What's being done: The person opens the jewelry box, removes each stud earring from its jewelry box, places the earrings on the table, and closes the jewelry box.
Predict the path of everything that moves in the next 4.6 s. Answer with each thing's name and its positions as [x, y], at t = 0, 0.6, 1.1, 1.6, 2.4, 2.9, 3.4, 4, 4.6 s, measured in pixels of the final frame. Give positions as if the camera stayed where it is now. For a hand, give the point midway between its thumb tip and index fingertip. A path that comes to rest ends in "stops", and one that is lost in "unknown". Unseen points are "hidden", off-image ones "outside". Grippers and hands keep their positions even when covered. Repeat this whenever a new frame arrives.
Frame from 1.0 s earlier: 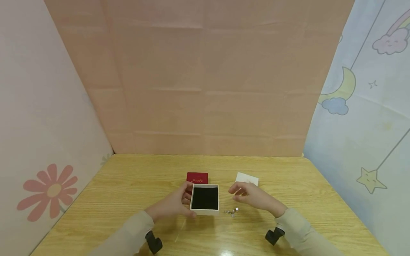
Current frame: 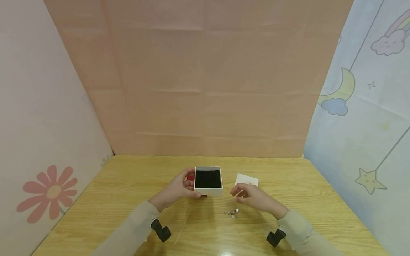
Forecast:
white jewelry box base with black lining: [208, 180] [210, 180] [210, 180] [210, 181] [211, 188] [211, 193] [210, 193] [210, 195] hidden
white jewelry box lid: [246, 183] [246, 185] [244, 185] [236, 171] [212, 170] [214, 177] stops
right hand: [237, 199] [246, 183] [246, 187] [238, 172] [212, 175] [214, 183] stops

